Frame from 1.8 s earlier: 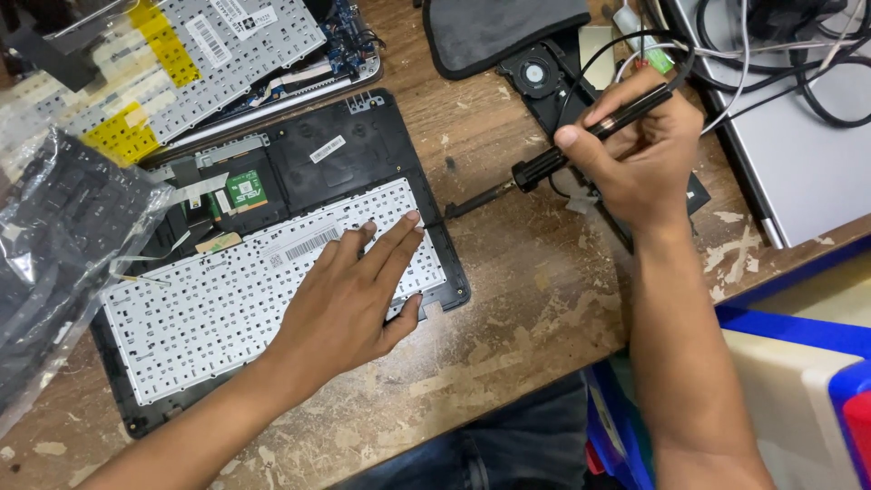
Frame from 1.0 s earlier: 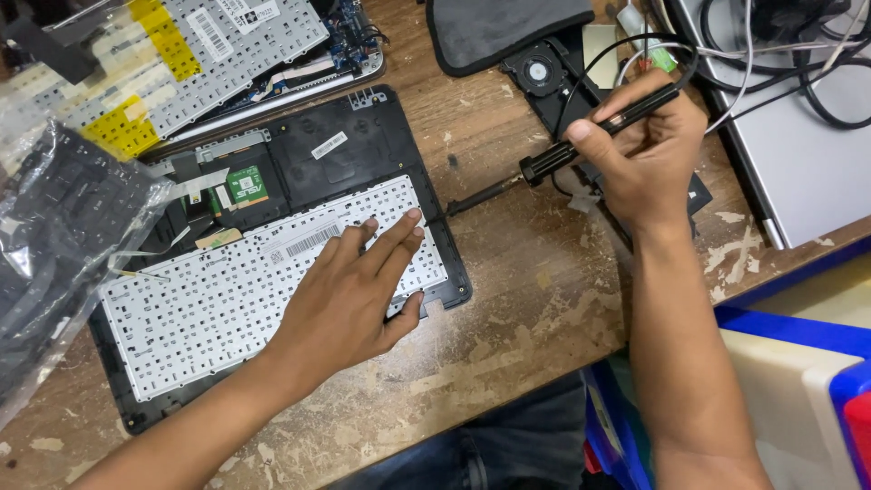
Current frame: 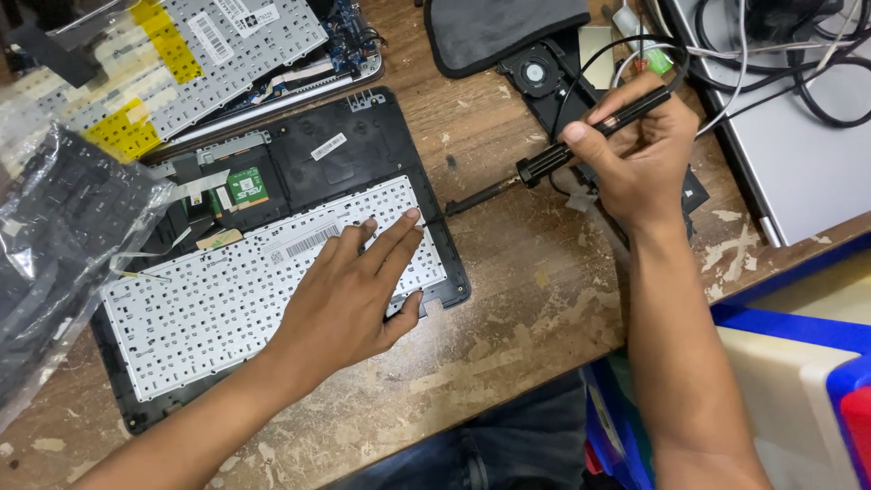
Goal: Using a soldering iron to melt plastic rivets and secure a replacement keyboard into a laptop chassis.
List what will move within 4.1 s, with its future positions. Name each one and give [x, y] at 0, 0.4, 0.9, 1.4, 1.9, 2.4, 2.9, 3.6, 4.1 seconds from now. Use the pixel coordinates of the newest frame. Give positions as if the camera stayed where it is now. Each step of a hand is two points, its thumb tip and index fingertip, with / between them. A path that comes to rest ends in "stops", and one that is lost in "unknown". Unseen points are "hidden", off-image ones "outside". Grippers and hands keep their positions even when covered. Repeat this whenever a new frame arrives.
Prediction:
right hand: [569, 120]/[598, 123] [571, 121]/[599, 124] [570, 125]/[598, 124] [573, 125]/[608, 126] [568, 127]/[599, 128] [571, 130]/[605, 131] [573, 127]/[607, 130] [569, 134]/[603, 134] [574, 140]/[604, 140]

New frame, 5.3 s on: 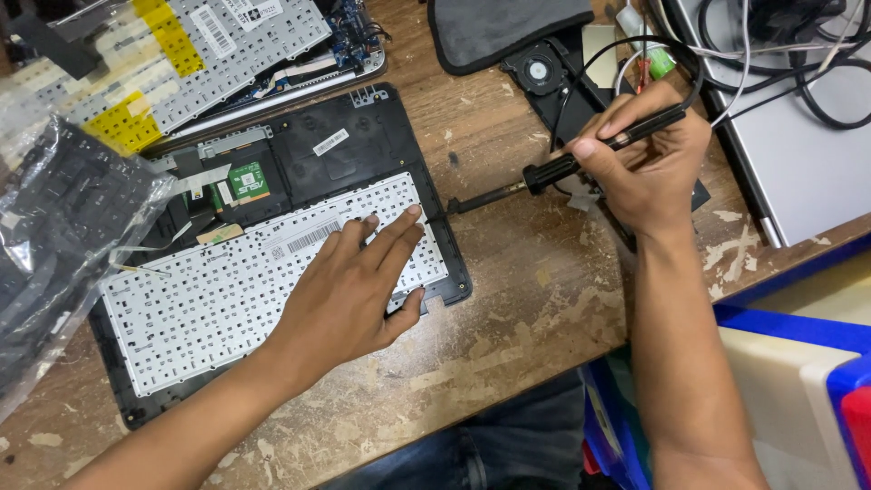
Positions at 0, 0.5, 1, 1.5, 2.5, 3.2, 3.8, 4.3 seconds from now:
right hand: [578, 140]/[606, 139] [578, 143]/[610, 140] [591, 137]/[624, 136] [581, 143]/[608, 141] [576, 142]/[606, 139] [575, 139]/[604, 135] [572, 138]/[605, 137] [592, 135]/[618, 134]

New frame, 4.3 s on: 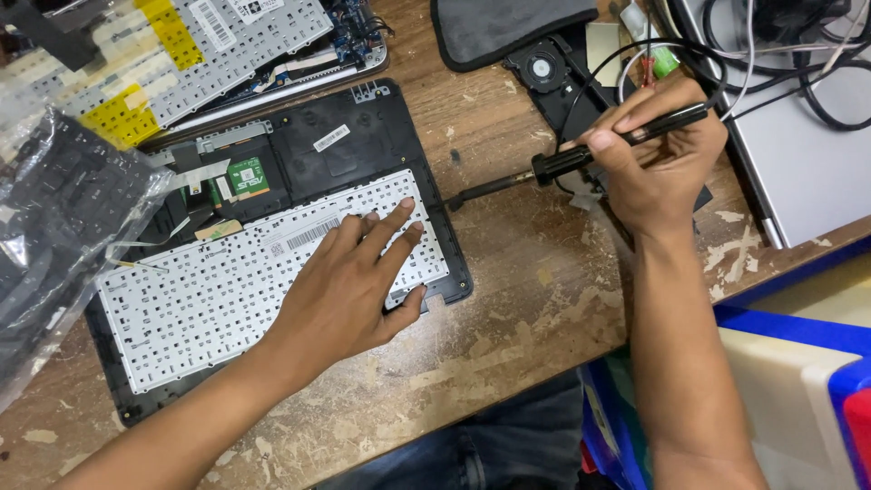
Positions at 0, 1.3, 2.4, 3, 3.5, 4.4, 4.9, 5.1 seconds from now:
black soldering iron: [568, 161] [590, 163] [562, 159] [553, 161] [560, 156] [554, 159] stops
right hand: [596, 133]/[622, 132] [619, 118]/[641, 122] [590, 119]/[614, 125] [581, 119]/[607, 125] [591, 108]/[612, 119] [583, 111]/[604, 123] stops

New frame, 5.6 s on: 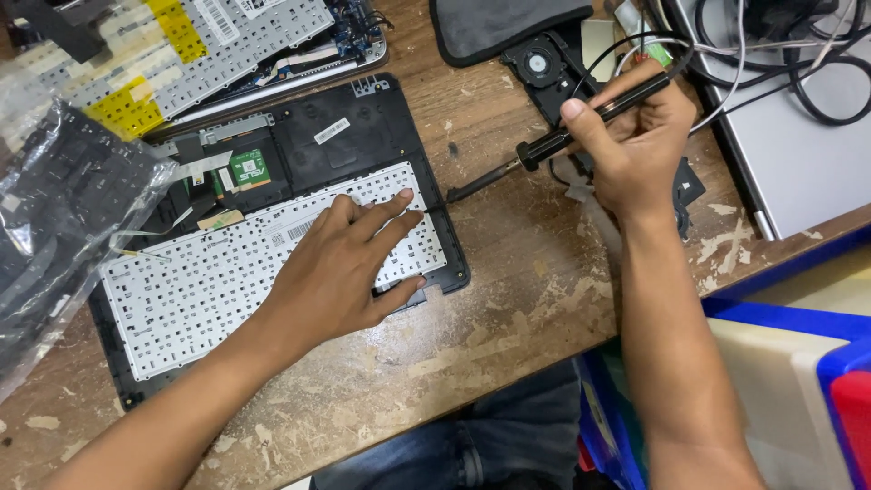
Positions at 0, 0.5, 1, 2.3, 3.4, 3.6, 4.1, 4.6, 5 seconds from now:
black soldering iron: [544, 147] [541, 145] [542, 144] [506, 127] [519, 108] [521, 108] [524, 104] [513, 102] [510, 104]
right hand: [572, 99]/[596, 112] [564, 96]/[590, 110] [561, 93]/[588, 108] [493, 65]/[546, 75] [526, 35]/[557, 57] [529, 36]/[564, 53] [532, 32]/[565, 51] [517, 39]/[548, 63] [512, 44]/[537, 66]

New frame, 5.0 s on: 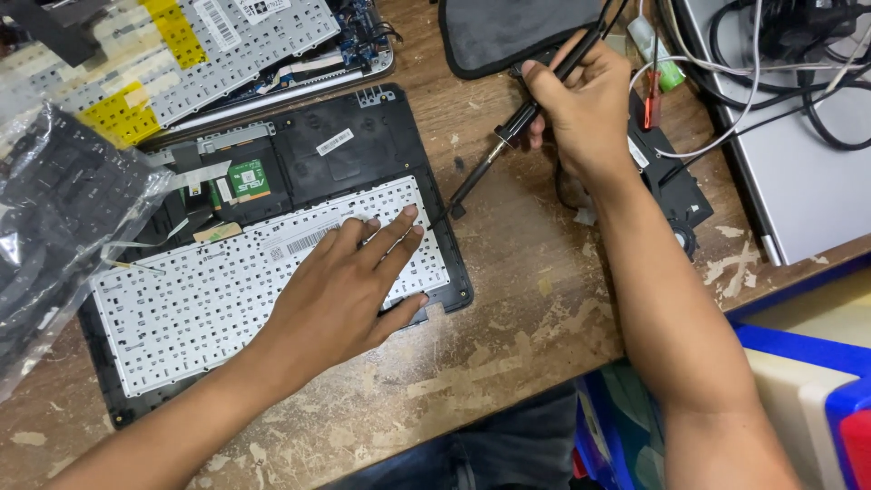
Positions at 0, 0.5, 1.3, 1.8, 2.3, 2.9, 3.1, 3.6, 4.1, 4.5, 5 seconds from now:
black soldering iron: [519, 121] [522, 120] [518, 133] [507, 142] [515, 141] [537, 150] [548, 144] [536, 147] [536, 149] [550, 144] [539, 147]
right hand: [523, 60]/[548, 85] [528, 58]/[553, 84] [531, 56]/[560, 80] [510, 61]/[546, 83] [516, 62]/[561, 80] [546, 98]/[589, 96] [562, 90]/[605, 91] [547, 92]/[587, 92] [546, 100]/[585, 98] [567, 93]/[603, 89] [552, 97]/[591, 94]

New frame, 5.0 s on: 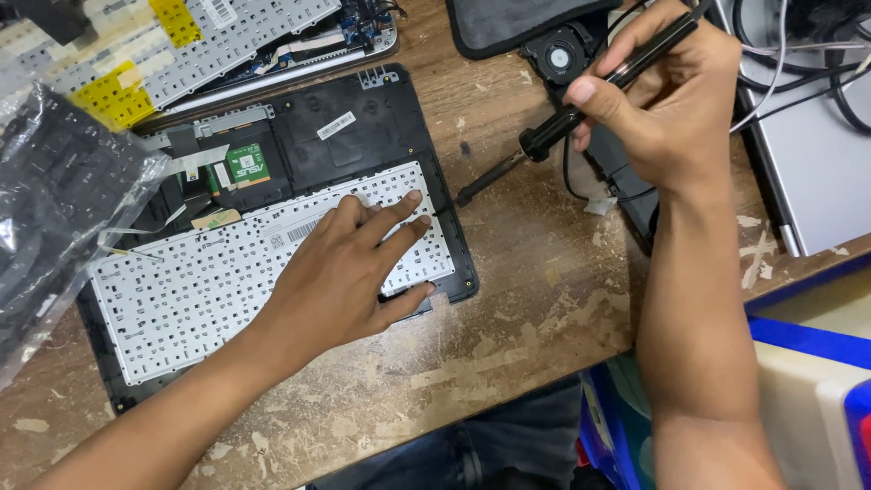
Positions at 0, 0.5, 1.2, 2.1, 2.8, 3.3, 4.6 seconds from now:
black soldering iron: [551, 131] [550, 130] [551, 130] [551, 133] [548, 127] [543, 130] [612, 121]
right hand: [567, 76]/[608, 73] [565, 77]/[607, 74] [565, 73]/[607, 74] [562, 81]/[607, 79] [559, 75]/[602, 71] [552, 74]/[596, 77] [655, 40]/[675, 54]

